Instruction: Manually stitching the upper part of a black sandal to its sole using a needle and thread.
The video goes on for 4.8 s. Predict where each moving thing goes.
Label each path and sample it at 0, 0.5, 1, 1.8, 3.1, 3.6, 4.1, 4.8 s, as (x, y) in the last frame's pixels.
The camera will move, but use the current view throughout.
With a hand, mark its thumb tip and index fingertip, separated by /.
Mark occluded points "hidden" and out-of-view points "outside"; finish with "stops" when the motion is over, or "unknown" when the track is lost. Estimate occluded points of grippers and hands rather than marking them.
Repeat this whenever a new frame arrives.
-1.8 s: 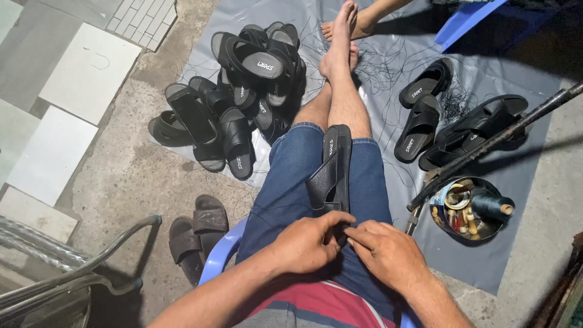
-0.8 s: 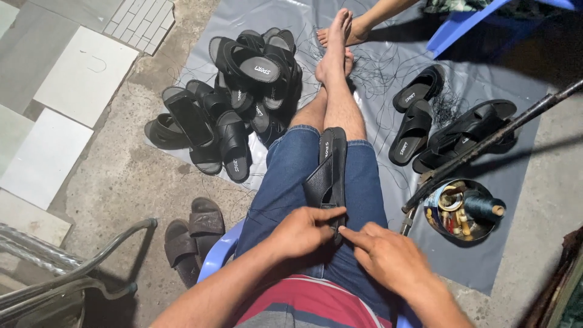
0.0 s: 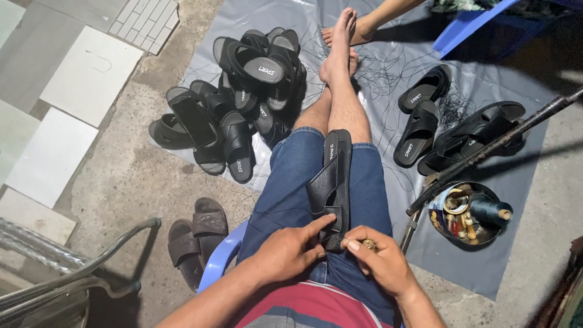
wooden-handled stitching awl: (368, 244) (436, 238) (368, 242) (368, 238) (348, 230) (348, 230) stops
left hand: (322, 252)/(333, 215) (317, 225)/(317, 235) (317, 243)/(326, 237) (329, 236)/(332, 243) (337, 239)/(332, 232) (338, 240)/(336, 237) stops
right hand: (349, 243)/(343, 247) (443, 199)/(445, 204) (354, 241)/(353, 226) (351, 236)/(351, 239) (367, 242)/(347, 231) (369, 242)/(346, 230) (362, 241)/(349, 228) (358, 234)/(344, 227)

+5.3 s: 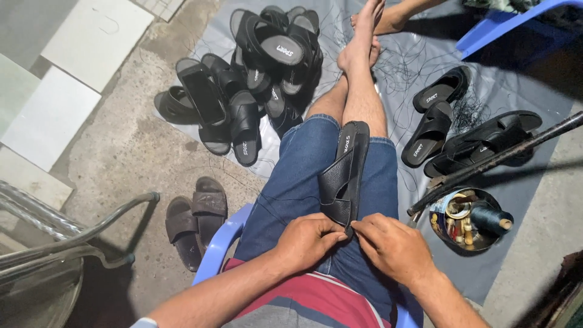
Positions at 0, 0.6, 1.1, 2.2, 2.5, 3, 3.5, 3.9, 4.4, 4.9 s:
left hand: (344, 236)/(345, 233) (346, 228)/(352, 230) (340, 232)/(333, 221) (342, 234)/(342, 225) (343, 234)/(341, 226) (343, 234)/(342, 226) (348, 238)/(349, 233) (347, 237)/(349, 231) (346, 236)/(346, 230) (332, 221)/(326, 218)
right hand: (359, 236)/(355, 223) (365, 234)/(355, 224) (364, 234)/(355, 221) (382, 237)/(360, 225) (382, 238)/(358, 226) (381, 237)/(358, 225) (375, 239)/(360, 225) (368, 240)/(359, 224) (369, 232)/(356, 224) (365, 233)/(357, 225)

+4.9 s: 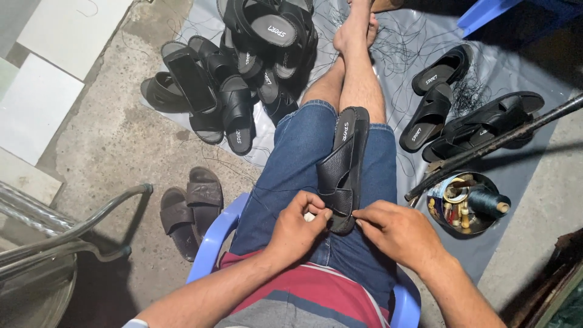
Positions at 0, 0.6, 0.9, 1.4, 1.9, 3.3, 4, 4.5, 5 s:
wooden-handled stitching awl: (352, 215) (350, 216) (352, 216) (392, 227) (391, 228) (541, 227) (382, 223) (379, 228) (376, 236)
left hand: (328, 213)/(322, 210) (335, 224)/(329, 215) (339, 223)/(337, 214) (340, 210)/(339, 209) (338, 225)/(333, 218) (329, 212)/(330, 221) (337, 265)/(345, 279) (336, 219)/(342, 226) (325, 192)/(321, 210)
right hand: (361, 223)/(354, 215) (357, 224)/(353, 215) (375, 232)/(354, 214) (421, 245)/(389, 226) (367, 226)/(367, 212) (579, 197)/(572, 220) (366, 221)/(366, 221) (362, 221)/(357, 220) (355, 233)/(350, 230)

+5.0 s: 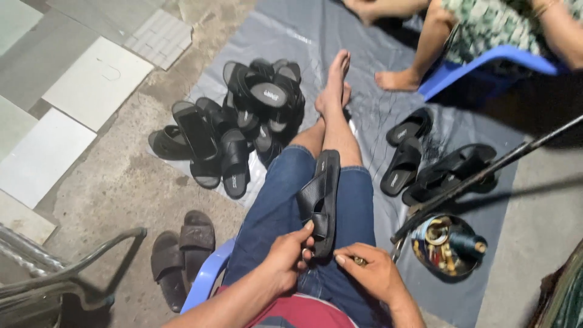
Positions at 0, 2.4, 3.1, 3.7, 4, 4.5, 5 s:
black cross-strap sandal: (320, 202) (301, 198) (336, 197) (348, 241) (326, 215) stops
wooden-handled stitching awl: (358, 261) hidden hidden (395, 181) (355, 150) (341, 147) (364, 203)
left hand: (312, 222)/(309, 237) (259, 178)/(268, 163) (278, 179)/(283, 157) (281, 299)/(295, 271) (299, 284)/(289, 245) (319, 269)/(293, 217) (306, 265)/(304, 250)

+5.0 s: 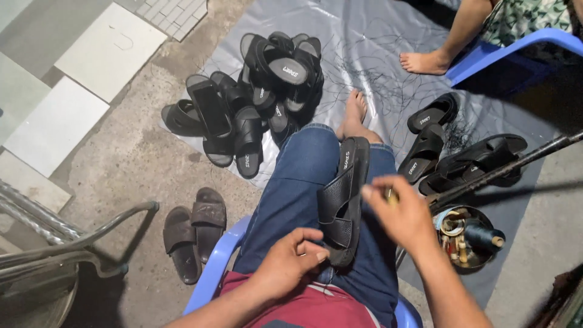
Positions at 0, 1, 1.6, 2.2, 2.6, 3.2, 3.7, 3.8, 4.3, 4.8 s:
black cross-strap sandal: (344, 201) (345, 199) (348, 200) (348, 198) (348, 199) (352, 195) (353, 192) (353, 191) (350, 199) (349, 201)
wooden-handled stitching awl: (390, 195) (360, 245) (363, 248) (362, 246) (363, 243) (367, 243) (368, 241) (367, 240) (361, 243) (365, 246)
left hand: (324, 256)/(322, 239) (338, 250)/(336, 254) (340, 237)/(343, 228) (344, 237)/(350, 233) (346, 239)/(351, 234) (352, 239)/(360, 234) (355, 238)/(359, 235) (353, 237)/(359, 234) (336, 247)/(341, 234) (321, 275)/(325, 278)
right hand: (367, 192)/(374, 186) (381, 265)/(364, 243) (380, 264)/(365, 248) (385, 262)/(365, 244) (386, 260)/(365, 242) (379, 262)/(370, 243) (374, 261)/(370, 244) (372, 258)/(372, 248) (362, 250)/(367, 246) (371, 250)/(365, 243)

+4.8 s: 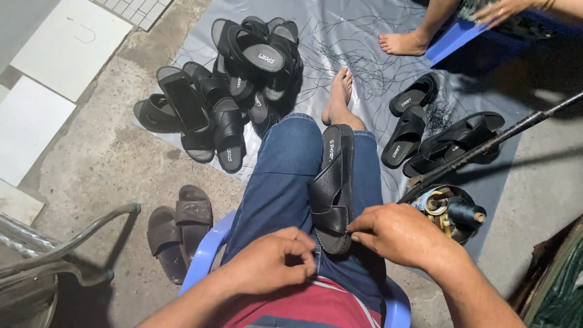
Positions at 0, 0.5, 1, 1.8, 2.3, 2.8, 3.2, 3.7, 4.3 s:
wooden-handled stitching awl: (349, 233) (347, 231) (347, 232) (372, 244) (390, 248) (428, 217) (360, 242) (366, 238) (358, 272)
left hand: (306, 267)/(310, 270) (322, 235)/(316, 226) (324, 236)/(338, 213) (336, 250)/(337, 246) (333, 259)/(334, 255) (315, 248)/(319, 233) (309, 279)/(313, 288) (328, 246)/(322, 245) (267, 224)/(273, 231)
right hand: (355, 237)/(349, 230) (354, 235)/(349, 229) (383, 243)/(350, 226) (350, 247)/(350, 247) (381, 249)/(378, 248) (432, 232)/(431, 209) (348, 239)/(347, 234) (352, 238)/(349, 234) (340, 272)/(337, 268)

